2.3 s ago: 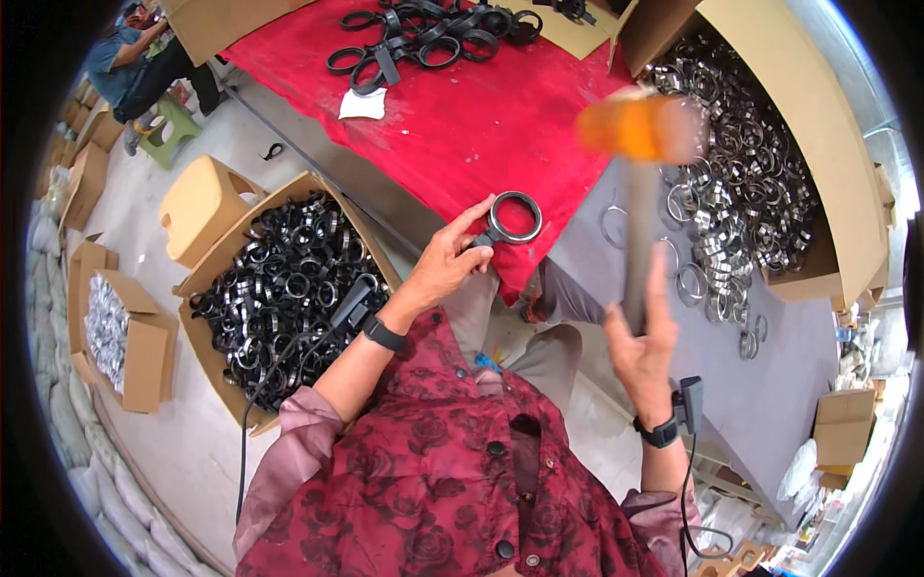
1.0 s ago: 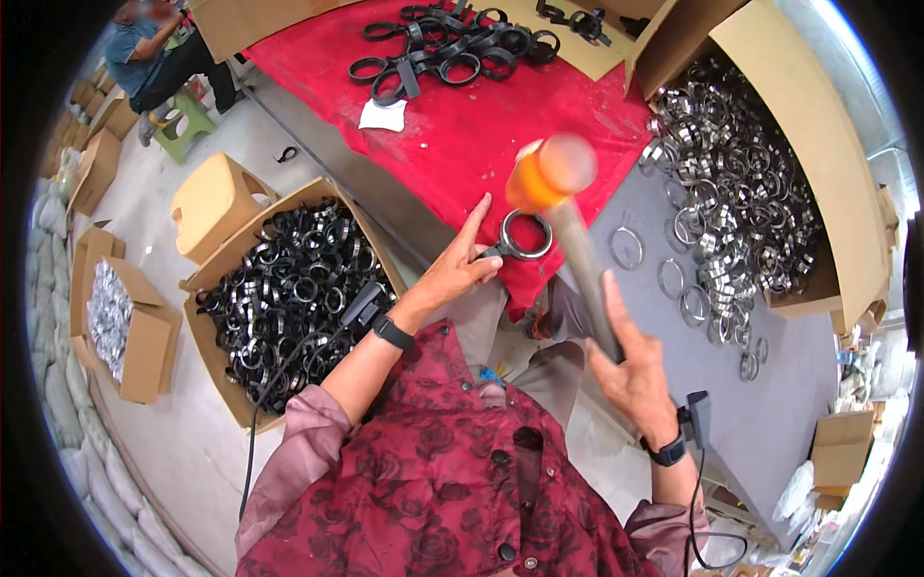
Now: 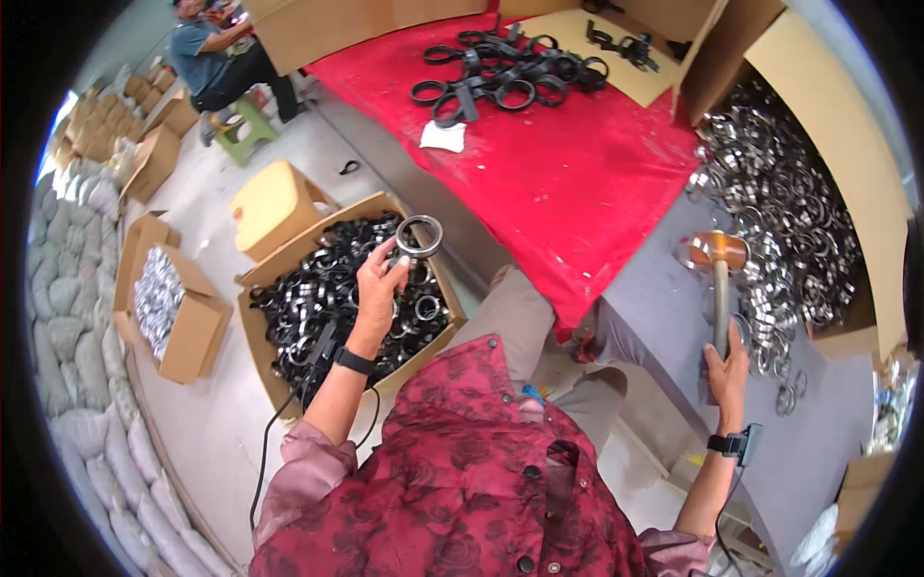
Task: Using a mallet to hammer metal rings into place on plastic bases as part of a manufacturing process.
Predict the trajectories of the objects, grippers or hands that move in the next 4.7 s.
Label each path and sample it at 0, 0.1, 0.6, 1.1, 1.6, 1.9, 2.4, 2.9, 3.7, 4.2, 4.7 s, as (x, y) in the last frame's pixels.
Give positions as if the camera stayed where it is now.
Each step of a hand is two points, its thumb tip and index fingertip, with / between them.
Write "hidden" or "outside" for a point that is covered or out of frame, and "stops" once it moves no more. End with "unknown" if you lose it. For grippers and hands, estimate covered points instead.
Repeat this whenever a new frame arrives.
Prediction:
mallet with orange head: (720, 286) (724, 289) (704, 275) (716, 288) stops
black plastic base with fitted metal ring: (419, 235) (392, 246) (342, 302) (438, 266) (386, 273) hidden hidden hidden hidden hidden hidden
black plastic ring base with tab: (449, 108) (449, 108) (449, 108) (449, 108) (449, 108) (449, 108) (460, 87) (578, 200) (627, 245) (603, 248) (559, 341)
shiny metal ring: (671, 280) (671, 280) (671, 280) (681, 298) (680, 297) (683, 302) (680, 302) (676, 294) (646, 309) (644, 310) (620, 331)
left hand: (408, 259)/(401, 235) (386, 268)/(374, 247) (349, 303)/(340, 294) (422, 305)/(412, 260) (377, 312)/(364, 278) (370, 271)/(357, 247) (454, 115)/(445, 108) (516, 184)/(523, 196) (588, 224)/(604, 204) (597, 218)/(596, 204) (536, 315)/(539, 312)
right hand: (711, 351)/(731, 315) (723, 348)/(744, 316) (685, 322)/(706, 291) (674, 317)/(675, 308) (674, 318)/(674, 309) (675, 323)/(674, 315) (672, 326)/(672, 317) (671, 320)/(673, 314) (661, 329)/(655, 323) (666, 330)/(658, 323) (657, 347)/(647, 342)

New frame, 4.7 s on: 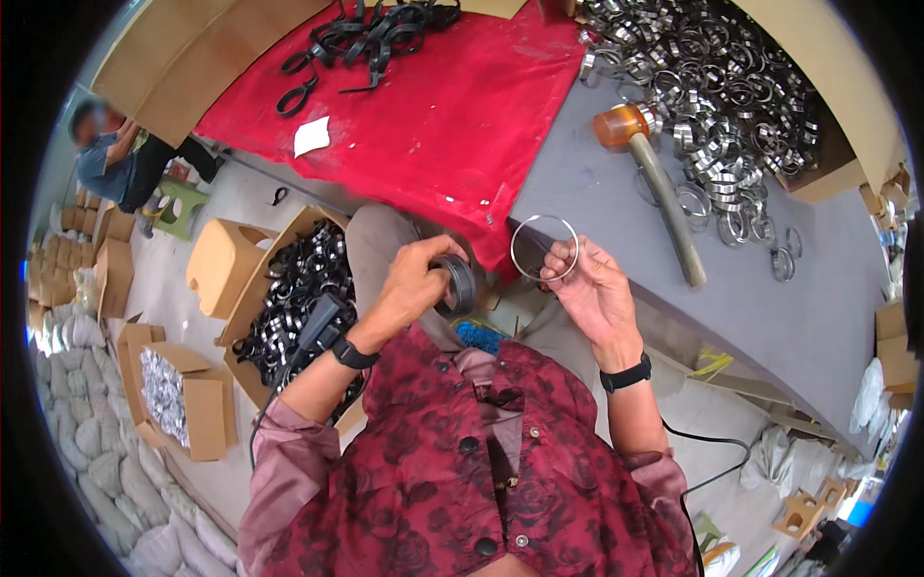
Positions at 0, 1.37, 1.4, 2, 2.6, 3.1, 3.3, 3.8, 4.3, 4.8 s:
black plastic ring base with tab: (455, 284) (425, 300) (424, 298) (439, 298) (468, 328) (466, 325) (464, 316) (448, 313) stops
shiny metal ring: (544, 248) (498, 297) (497, 300) (486, 287) (475, 327) (479, 318) (477, 303) (462, 311) stops
left hand: (455, 263)/(461, 258) (454, 266)/(469, 289) (453, 262)/(467, 286) (461, 272)/(467, 281) (474, 326)/(483, 311) (468, 359)/(466, 300) (460, 345)/(462, 293) (448, 343)/(455, 279) (452, 346)/(460, 279) (447, 335)/(460, 282)
right hand: (591, 251)/(578, 249) (530, 266)/(516, 275) (529, 268)/(514, 277) (477, 320)/(498, 253) (484, 357)/(469, 294) (485, 346)/(479, 283) (482, 334)/(483, 252) (476, 343)/(455, 267) unknown

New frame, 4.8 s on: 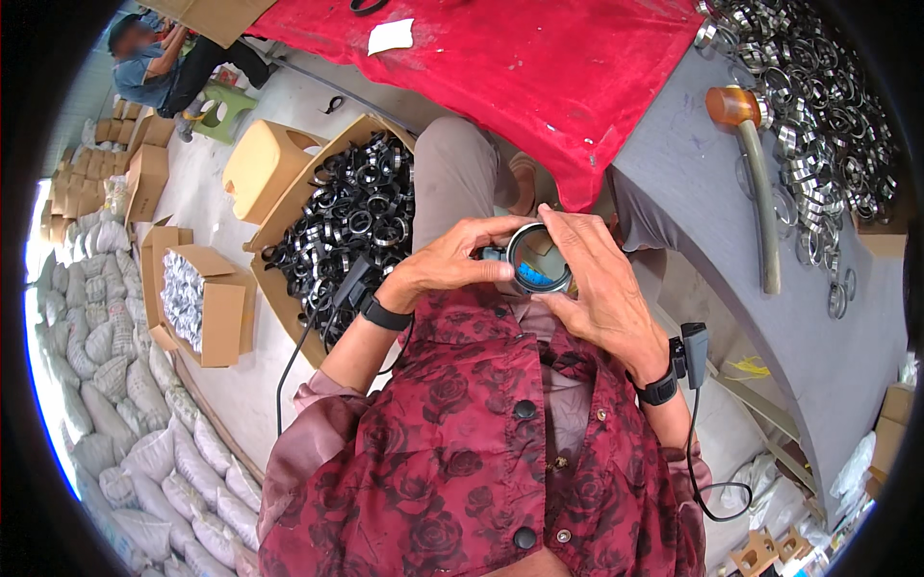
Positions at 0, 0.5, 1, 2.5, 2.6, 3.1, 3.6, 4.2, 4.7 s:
black plastic ring base with tab: (537, 258) (538, 258) (538, 258) (547, 244) (548, 242) (552, 245) (553, 244) (547, 241) (553, 247)
shiny metal ring: (540, 257) (541, 258) (541, 258) (548, 244) (549, 242) (553, 245) (556, 247) (551, 252) (557, 256)
left hand: (518, 280)/(539, 223) (517, 243)/(538, 218) (525, 252)/(538, 223) (524, 240)/(539, 210) (525, 238)/(537, 208) (532, 244)/(543, 212) (537, 258)/(543, 212) (534, 271)/(537, 238) (539, 274)/(539, 234)
right hand: (552, 291)/(547, 206) (550, 291)/(542, 219) (548, 291)/(539, 221) (538, 285)/(564, 203) (565, 250)/(573, 202) (576, 236)/(570, 213) (548, 278)/(573, 207) (560, 270)/(578, 225) (580, 249)/(590, 239)

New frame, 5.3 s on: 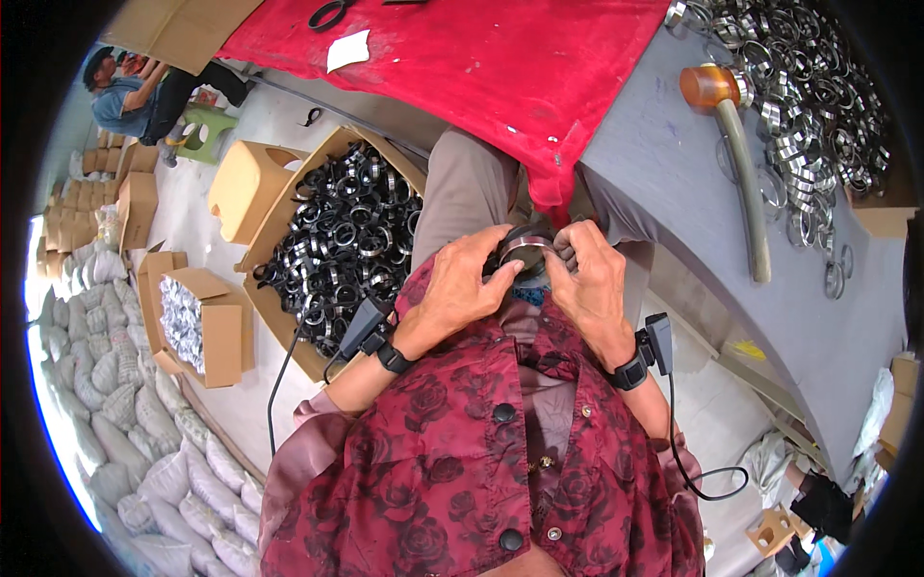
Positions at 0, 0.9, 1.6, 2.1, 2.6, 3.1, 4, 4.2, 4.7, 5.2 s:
black plastic ring base with tab: (523, 247) (528, 247) (526, 247) (496, 233) (491, 238) (496, 239) (486, 225) stops
shiny metal ring: (527, 255) (528, 244) (529, 247) (498, 233) (492, 237) (497, 238) (488, 225) stops
left hand: (516, 267)/(510, 232) (511, 245)/(518, 230) (491, 219)/(519, 226) (446, 200)/(488, 203) (450, 203)/(488, 206) (453, 210)/(489, 211) (444, 205)/(480, 208) (442, 203)/(477, 207) (452, 210)/(481, 207) (455, 212)/(479, 204)
right hand: (551, 254)/(562, 246) (522, 280)/(543, 206) (523, 284)/(545, 205) (503, 272)/(510, 184) (499, 277)/(501, 190) (499, 280)/(508, 192) (486, 267)/(504, 182) (485, 263)/(502, 183) (488, 267)/(507, 192) (488, 270)/(505, 192)

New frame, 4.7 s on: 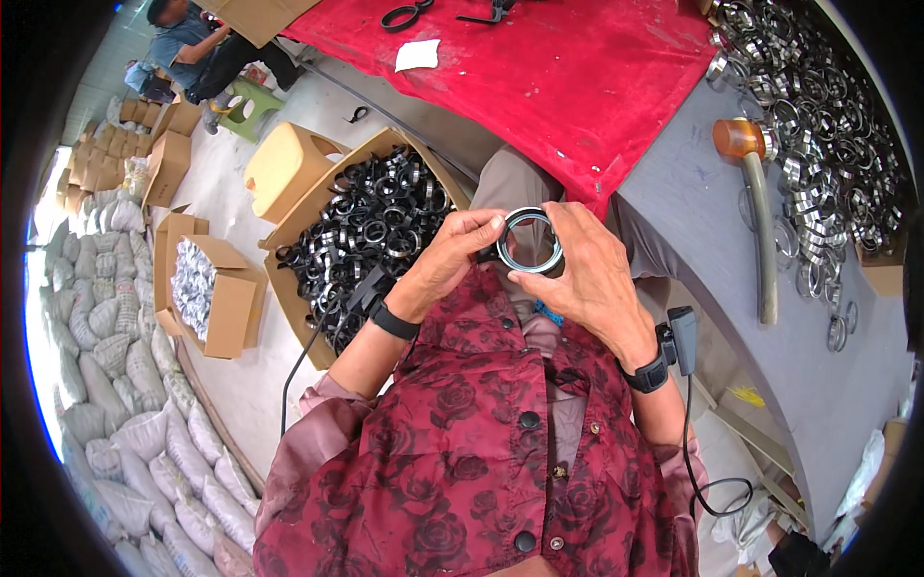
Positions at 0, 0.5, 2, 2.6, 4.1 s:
left hand: (499, 216)/(523, 220) (500, 219)/(521, 217) (502, 223)/(520, 219) (502, 222)/(521, 222) (506, 214)/(515, 190)

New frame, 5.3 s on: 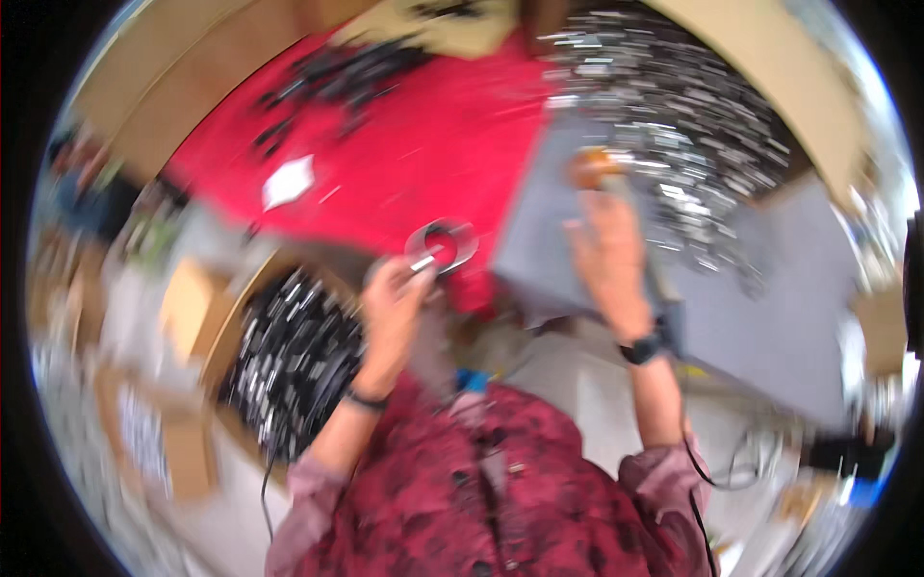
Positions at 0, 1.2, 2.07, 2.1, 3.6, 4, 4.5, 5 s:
mallet with orange head: (618, 205) (534, 228) (552, 251) (560, 246) (474, 223) (520, 263) (506, 248) (516, 148)
black plastic ring base with tab: (440, 247) (395, 229) (436, 247) stops
shiny metal ring: (440, 247) (397, 228) (436, 245) stops
left hand: (425, 275)/(421, 266) (393, 268)/(383, 258) (426, 287)/(433, 296) stops
right hand: (575, 222)/(588, 193) (540, 290)/(552, 229) (557, 334)/(570, 266) (561, 333)/(579, 260) (521, 290)/(516, 224) (541, 334)/(553, 270) (537, 329)/(540, 259) (540, 248)/(561, 168)

